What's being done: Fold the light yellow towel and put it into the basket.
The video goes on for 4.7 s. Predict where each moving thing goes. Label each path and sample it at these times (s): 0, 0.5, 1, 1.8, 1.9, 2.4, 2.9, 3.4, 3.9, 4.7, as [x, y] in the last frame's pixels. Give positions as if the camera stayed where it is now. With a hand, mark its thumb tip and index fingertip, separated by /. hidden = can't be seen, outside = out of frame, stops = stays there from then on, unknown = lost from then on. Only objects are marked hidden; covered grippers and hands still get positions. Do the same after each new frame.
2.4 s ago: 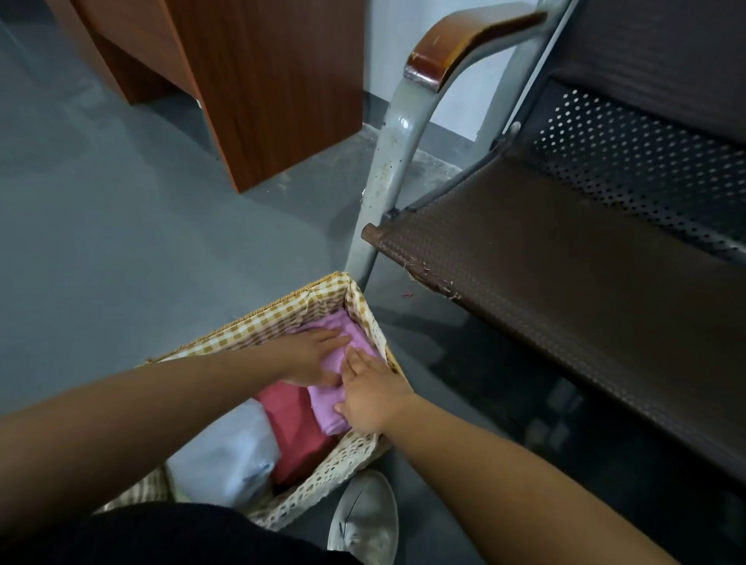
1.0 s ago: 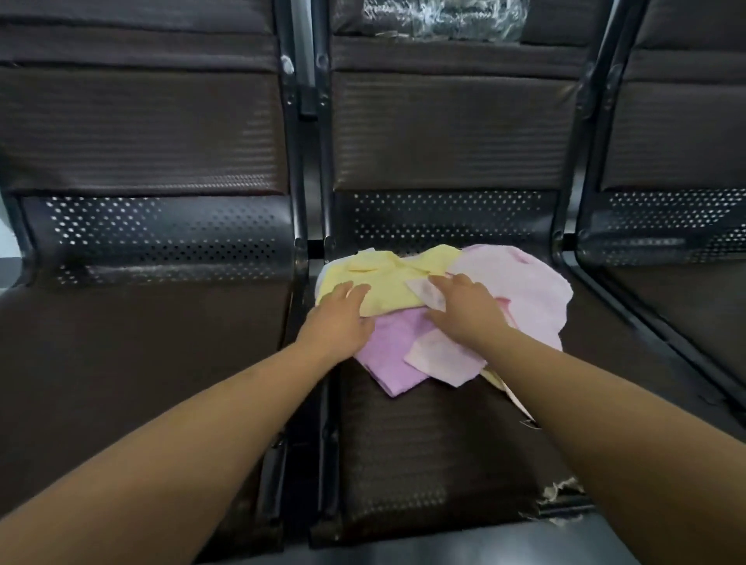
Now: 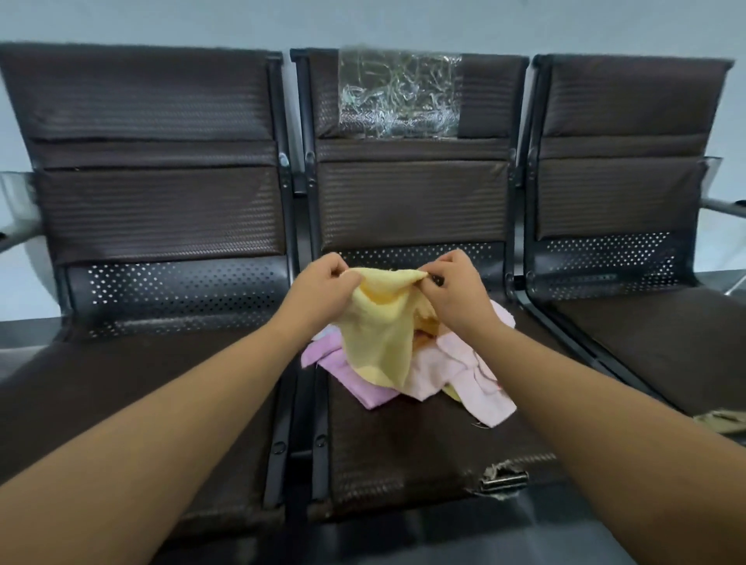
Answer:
light yellow towel: [382, 324] [366, 335] [294, 406] [198, 415] [188, 422] [167, 427] [166, 429] [157, 430] [10, 362] [133, 378]
left hand: [353, 277]/[350, 284] [336, 253]/[351, 252] [216, 334]/[227, 364] [85, 375]/[110, 341] [76, 375]/[99, 349] outside/[21, 351] outside outside outside outside
right hand: [420, 277]/[410, 279] [370, 273]/[366, 266] [282, 327]/[277, 324] [257, 338]/[242, 336] [266, 350]/[245, 340] [271, 320]/[247, 326] [266, 318]/[259, 331] [258, 308]/[256, 322] [253, 182]/[242, 187] [286, 246]/[270, 232]

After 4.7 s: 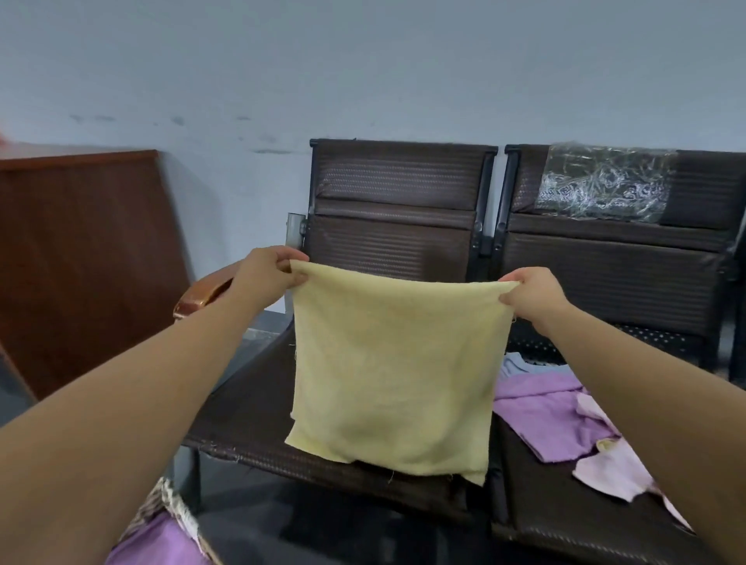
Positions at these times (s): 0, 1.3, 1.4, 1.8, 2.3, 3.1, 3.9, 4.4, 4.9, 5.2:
light yellow towel: [394, 370] [371, 418] [367, 434] [365, 429] [365, 414] [373, 409] [376, 416] [391, 412] [379, 416] [392, 417]
left hand: [306, 278]/[307, 263] [271, 403]/[270, 408] [265, 412]/[264, 417] [279, 384]/[279, 389] [304, 380]/[283, 367] [302, 386]/[298, 374] [348, 409]/[336, 403] [347, 411]/[343, 417] [384, 380]/[382, 387] [367, 404]/[361, 409]
right hand: [509, 301]/[496, 289] [477, 416]/[477, 412] [474, 434]/[472, 429] [464, 401]/[465, 398] [428, 385]/[440, 372] [349, 431]/[356, 415] [384, 407]/[381, 390] [368, 426]/[376, 408] [409, 374]/[391, 398] [411, 407]/[412, 412]

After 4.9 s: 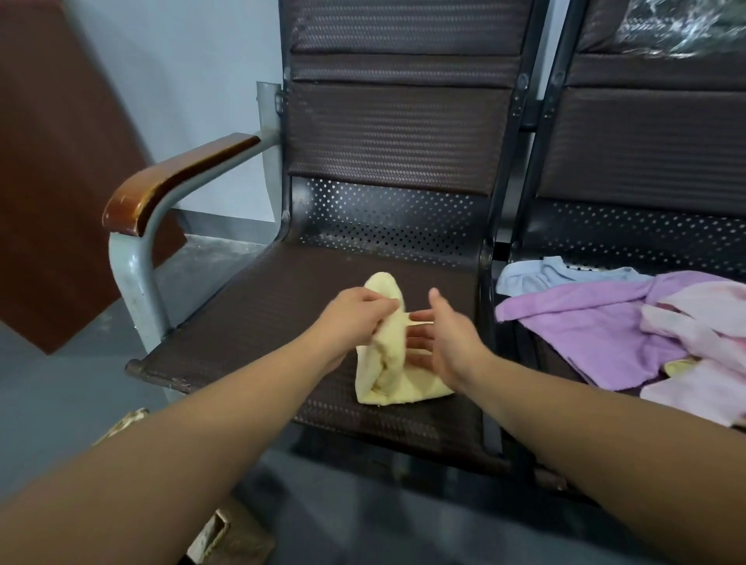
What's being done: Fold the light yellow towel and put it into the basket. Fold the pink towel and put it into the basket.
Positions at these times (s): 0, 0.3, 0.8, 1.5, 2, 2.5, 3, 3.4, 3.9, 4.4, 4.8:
light yellow towel: [389, 350] [408, 348] [408, 349] [115, 342] outside outside outside outside hidden hidden hidden
pink towel: [705, 347] [705, 347] [705, 347] [705, 347] [705, 347] [705, 347] [705, 347] [705, 347] [705, 347] [705, 347] outside
left hand: [395, 301]/[393, 308] [374, 328]/[367, 336] [400, 321]/[392, 323] [119, 307]/[126, 285] outside outside outside outside [266, 294]/[261, 274] [574, 342]/[568, 330] [593, 326]/[587, 332]
right hand: [428, 291]/[405, 321] [430, 331]/[431, 336] [430, 311]/[418, 332] [196, 309]/[203, 311] outside outside outside outside [351, 292]/[369, 253] [670, 333]/[673, 310] [663, 347]/[667, 325]

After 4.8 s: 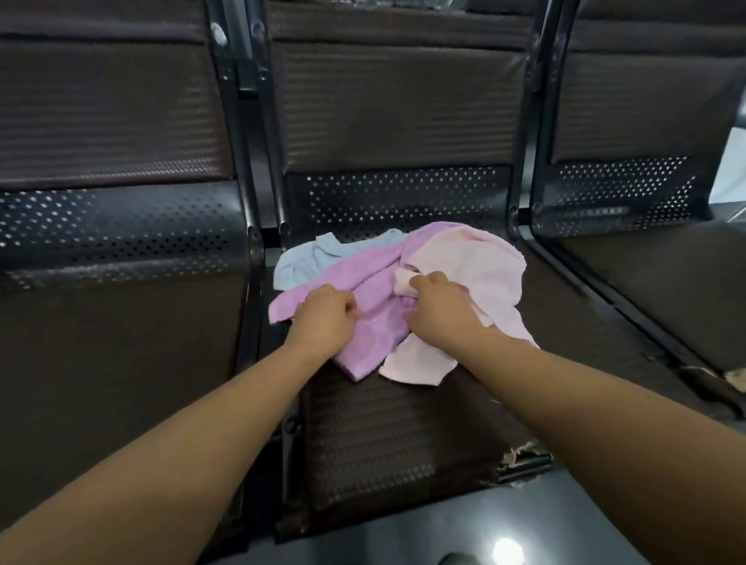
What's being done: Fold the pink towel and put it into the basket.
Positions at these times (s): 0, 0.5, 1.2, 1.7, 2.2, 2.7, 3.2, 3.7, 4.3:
pink towel: [472, 285] [471, 319] [448, 379] [238, 342] outside outside outside outside outside
purple towel: [367, 305] [397, 319] [449, 267] stops
left hand: [350, 305]/[349, 311] [372, 270]/[392, 307] [448, 341]/[466, 324] [182, 255]/[196, 221] outside outside outside outside outside
right hand: [410, 308]/[414, 283] [428, 280]/[445, 295] [431, 333]/[434, 334] [229, 228]/[242, 214] outside/[77, 382] outside outside outside outside

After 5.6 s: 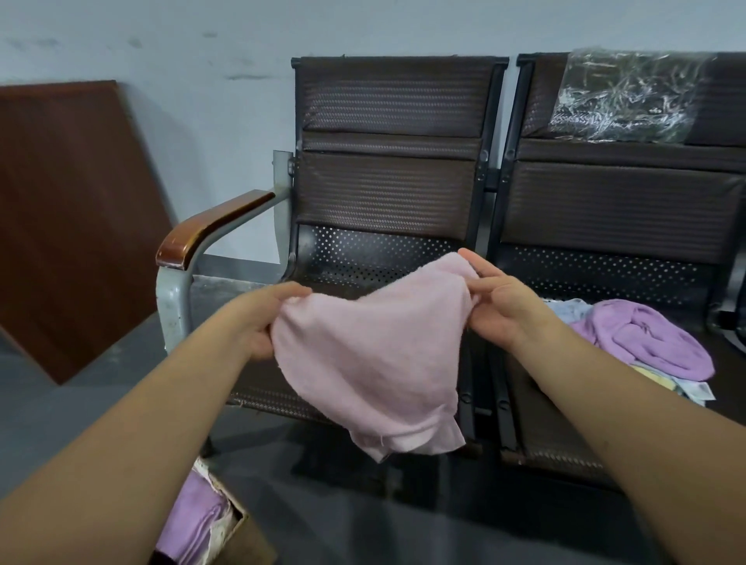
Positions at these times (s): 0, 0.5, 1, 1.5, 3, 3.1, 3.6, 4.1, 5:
pink towel: [382, 355] [395, 314] [387, 226] [370, 283] [379, 371] [379, 362] [371, 357] [375, 353] [387, 358]
left hand: [313, 296]/[313, 306] [271, 208]/[277, 206] [248, 134]/[230, 161] [266, 179]/[253, 194] [291, 335]/[290, 339] [293, 318]/[291, 321] [304, 347]/[276, 346] [301, 345]/[292, 344] [350, 334]/[338, 340]
right hand: [456, 285]/[452, 253] [503, 231]/[499, 204] [532, 160]/[534, 143] [478, 181]/[480, 177] [478, 346]/[482, 345] [474, 329]/[479, 329] [380, 342]/[388, 327] [345, 366]/[351, 347] [388, 345]/[394, 328]

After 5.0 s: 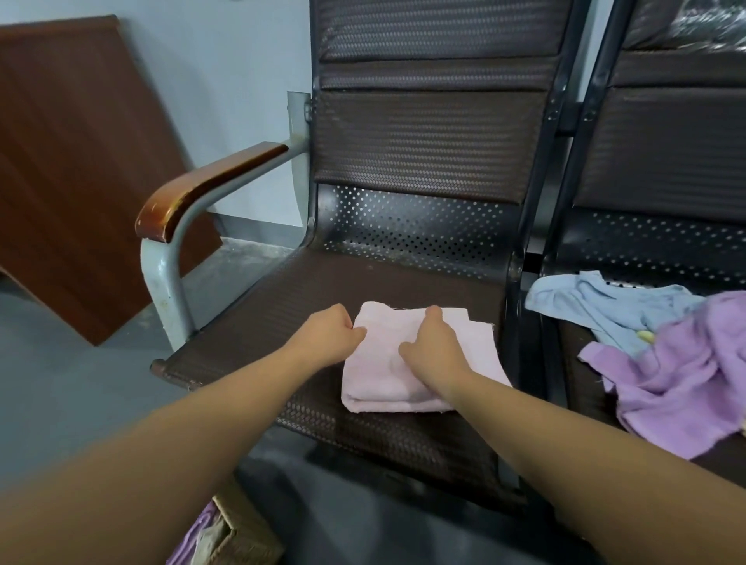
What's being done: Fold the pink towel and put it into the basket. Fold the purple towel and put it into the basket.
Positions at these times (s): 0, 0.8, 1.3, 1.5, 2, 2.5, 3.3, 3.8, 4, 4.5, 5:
pink towel: [408, 359] [403, 360] [374, 365] [406, 370] [404, 363] [270, 300] [90, 534] outside outside outside outside
left hand: [362, 327]/[348, 333] [357, 347]/[352, 353] [373, 302]/[368, 309] [396, 308]/[396, 317] [398, 325]/[393, 341] [268, 280]/[277, 264] [89, 524]/[104, 491] outside/[68, 558] [65, 563]/outside outside/[115, 536] [67, 522]/[71, 498]
right hand: [410, 343]/[419, 319] [383, 353]/[382, 322] [385, 311]/[369, 334] [413, 323]/[418, 338] [415, 321]/[415, 339] [310, 259]/[309, 264] [132, 474]/[139, 477] [87, 555]/[107, 527] [93, 552]/[113, 517] [143, 536]/[133, 505] [108, 486]/[127, 466]

